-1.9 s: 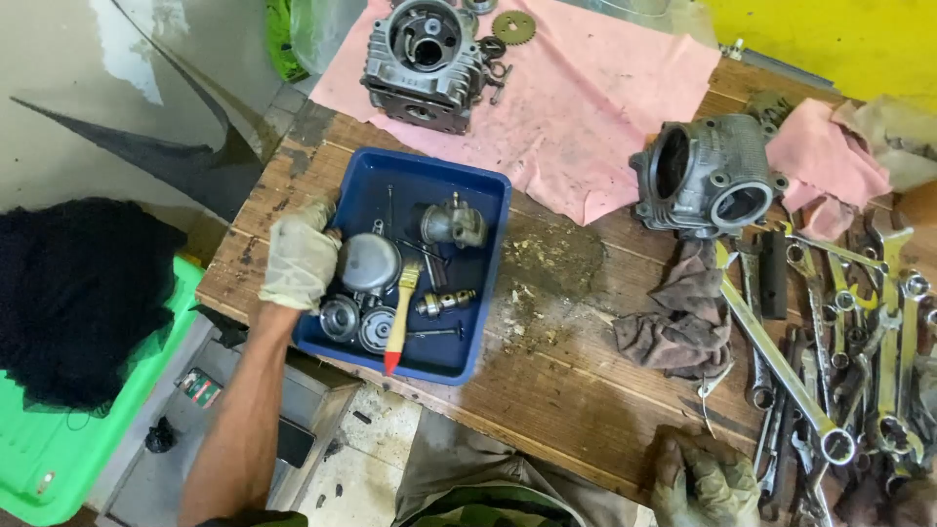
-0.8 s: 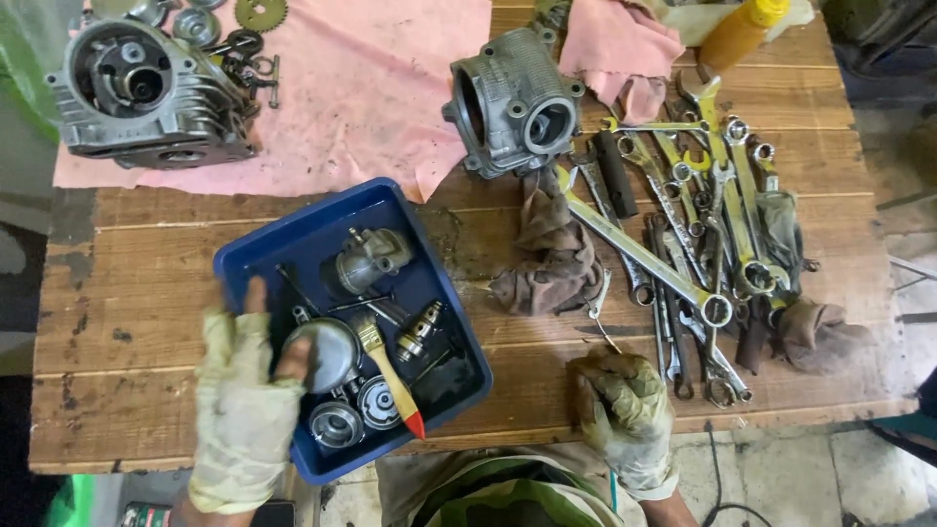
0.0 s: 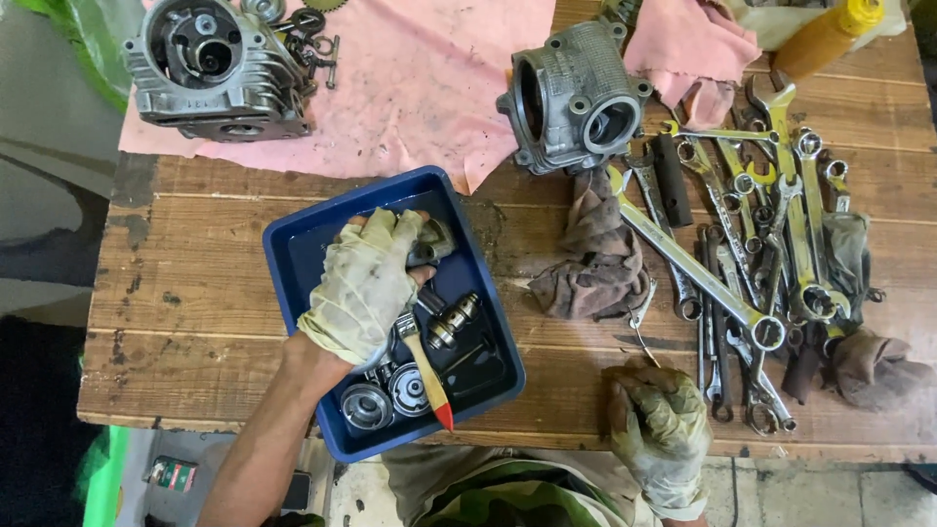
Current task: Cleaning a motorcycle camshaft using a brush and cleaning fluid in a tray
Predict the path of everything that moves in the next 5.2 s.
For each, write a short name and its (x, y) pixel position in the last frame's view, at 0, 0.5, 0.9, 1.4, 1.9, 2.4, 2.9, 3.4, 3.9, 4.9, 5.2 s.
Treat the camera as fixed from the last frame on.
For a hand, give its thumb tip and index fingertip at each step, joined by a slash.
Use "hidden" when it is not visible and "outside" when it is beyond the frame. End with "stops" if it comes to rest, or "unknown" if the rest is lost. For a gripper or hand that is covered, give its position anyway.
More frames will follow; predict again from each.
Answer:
grey metal intake elbow: (423, 243) (405, 238) (400, 236) (381, 228) (393, 232) (391, 234) (397, 241) (398, 246) (406, 253) (395, 253) (392, 264)
wooden brush with red tip: (425, 369) (425, 369) (412, 360) (431, 374) (389, 374) (454, 267) (431, 231) (444, 240) (437, 229) (447, 255) (415, 276)
left hand: (429, 269)/(421, 217) (418, 263)/(399, 213) (411, 269)/(384, 190) (391, 253)/(363, 188) (390, 261)/(374, 204) (379, 271)/(365, 200) (393, 271)/(369, 212) (417, 269)/(381, 218) (404, 285)/(383, 237) (393, 296)/(371, 232) (375, 295)/(364, 249)
right hand: (624, 386)/(620, 378) (564, 443)/(580, 391) (451, 462)/(428, 439) (472, 423)/(451, 403) (406, 382)/(384, 344) (458, 267)/(451, 258) (412, 232)/(434, 228) (429, 248)/(436, 238) (417, 227)/(418, 212) (440, 282)/(438, 244) (407, 293)/(404, 257)

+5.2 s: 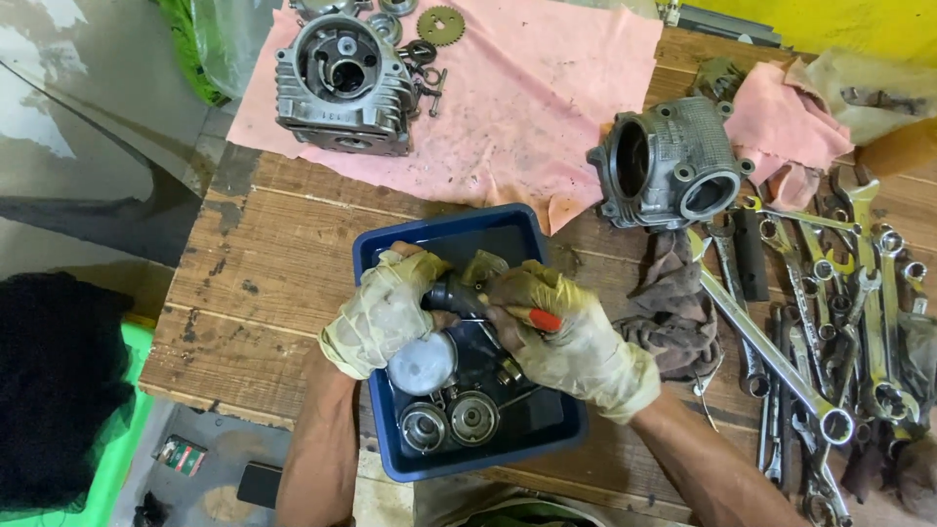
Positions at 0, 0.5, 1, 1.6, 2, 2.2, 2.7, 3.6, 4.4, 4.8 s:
grey metal intake elbow: (466, 288) (466, 268) (465, 266) (477, 272) (472, 266) (467, 265) (461, 260) stops
wooden brush with red tip: (514, 310) (542, 284) (547, 254) (550, 289) (555, 266) (557, 275) (554, 283) (527, 290) (544, 281) (544, 273)
left hand: (454, 318)/(447, 270) (451, 306)/(452, 246) (450, 304)/(445, 245) (460, 309)/(456, 251) (462, 307)/(460, 249) (476, 292)/(464, 238) (454, 271)/(435, 258) (462, 248)/(442, 248) (456, 265)/(440, 242) (440, 248)/(432, 266)
right hand: (498, 324)/(505, 290) (523, 287)/(522, 278) (514, 267)/(531, 252) (507, 291)/(532, 276) (532, 255)/(541, 252) (530, 264)/(539, 258) (539, 261)/(529, 268) (505, 296)/(504, 279) (525, 253)/(526, 259) (525, 264)/(528, 264)

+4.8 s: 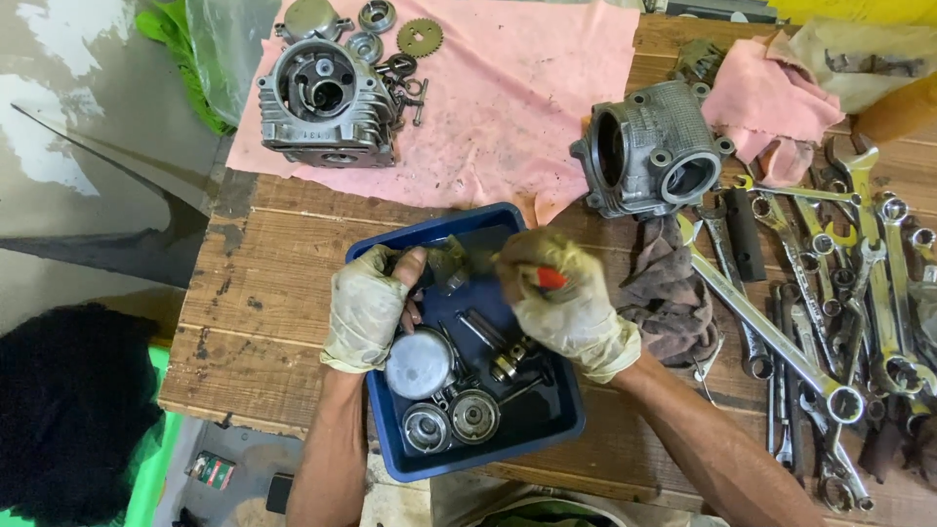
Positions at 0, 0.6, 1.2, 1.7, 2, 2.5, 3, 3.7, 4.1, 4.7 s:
grey metal intake elbow: (441, 263) (441, 265) (438, 266) (442, 266) (443, 265) (440, 271) (450, 275) stops
wooden brush with red tip: (517, 271) (506, 287) (488, 290) (499, 284) (518, 268) (527, 264) (550, 258) (551, 266) (556, 257) (553, 264)
left hand: (424, 255)/(420, 274) (424, 251)/(418, 293) (421, 245)/(421, 296) (427, 248)/(425, 270) (429, 250)/(425, 261) (450, 283)/(433, 240) (459, 293)/(442, 242) (469, 305)/(447, 251) (452, 309)/(451, 259) (455, 305)/(458, 262)
right hand: (498, 263)/(501, 263) (500, 287)/(499, 281) (472, 282)/(479, 271) (489, 275)/(496, 270) (509, 250)/(514, 246) (509, 255)/(514, 247) (511, 245)/(521, 233) (508, 279)/(509, 272) (513, 260)/(511, 250) (549, 238)/(524, 243)

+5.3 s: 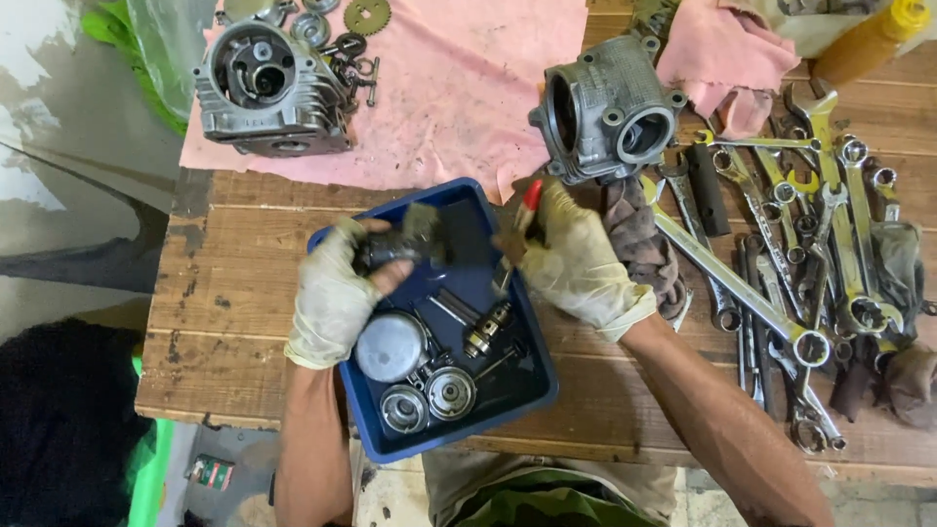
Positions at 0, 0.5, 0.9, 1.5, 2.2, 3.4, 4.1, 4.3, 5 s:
grey metal intake elbow: (404, 244) (350, 170) (248, 77) (344, 192) (397, 202) (425, 223) (436, 237) (379, 195) (447, 207)
wooden brush with red tip: (517, 237) (464, 264) stops
left hand: (410, 261)/(384, 221) (338, 219)/(367, 146) (241, 139)/(280, 61) (337, 138)/(364, 97) (430, 203)/(430, 144) (418, 169)/(351, 220) (426, 193)/(420, 189) (297, 92)/(357, 134) (420, 134)/(435, 143)
right hand: (507, 227)/(522, 185) (470, 273)/(467, 236) (456, 321)/(448, 304) (430, 246)/(424, 199) (451, 188)/(454, 228) (465, 249)/(448, 176) (472, 198)/(472, 166) (461, 205)/(464, 173) (487, 181)/(483, 209)

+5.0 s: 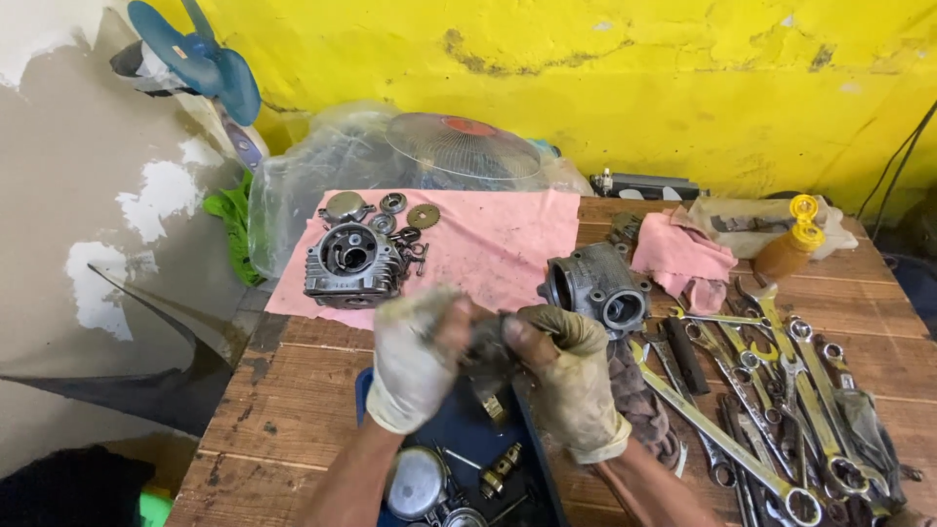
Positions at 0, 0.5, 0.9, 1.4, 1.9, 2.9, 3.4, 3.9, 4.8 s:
grey metal intake elbow: (488, 346) (495, 342) (490, 333) (507, 342) (505, 352) (479, 335) (515, 351) (472, 328) (475, 338)
left hand: (473, 301)/(481, 307) (477, 297)/(492, 311) (465, 286)/(474, 312) (480, 288)/(493, 318) (481, 299)/(492, 326) (455, 279)/(489, 302) (490, 322)/(478, 336) (462, 267)/(481, 302) (425, 268)/(465, 288)
right hand: (513, 330)/(510, 347) (518, 321)/(506, 344) (515, 321)/(519, 345) (525, 305)/(526, 317) (501, 302)/(508, 332) (508, 315)/(520, 352) (507, 307)/(493, 370) (477, 353)/(491, 327) (481, 340)/(488, 336)

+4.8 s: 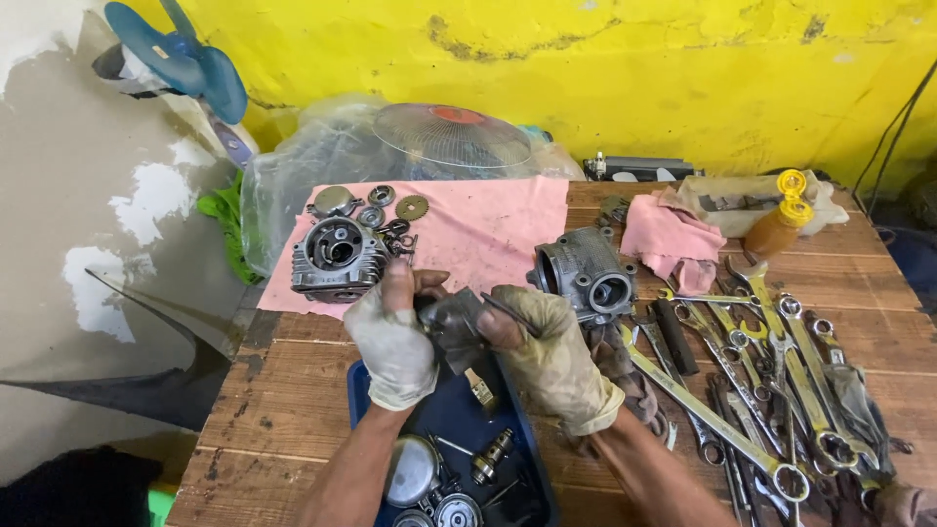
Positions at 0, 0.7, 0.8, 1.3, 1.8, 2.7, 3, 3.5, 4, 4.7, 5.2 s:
grey metal intake elbow: (454, 326) (463, 317) (478, 324) (476, 337) (459, 332) (464, 322) (460, 328) (469, 331) (432, 308) (411, 379) (422, 406)
left hand: (402, 259)/(444, 277) (429, 261)/(455, 285) (456, 259)/(479, 280) (457, 272)/(481, 284) (415, 275)/(444, 285) (434, 256)/(464, 276) (441, 257)/(469, 275) (443, 289)/(465, 290) (411, 247)/(443, 279) (417, 335)/(409, 344) (430, 365)/(422, 361)
right hand: (458, 329)/(466, 325) (471, 315)/(476, 321) (474, 305)/(484, 336) (455, 297)/(482, 349) (451, 317)/(471, 328) (485, 320)/(488, 330) (444, 325)/(459, 334) (443, 296)/(459, 342) (448, 336)/(448, 300) (459, 418)/(449, 404) (434, 388)/(437, 371)

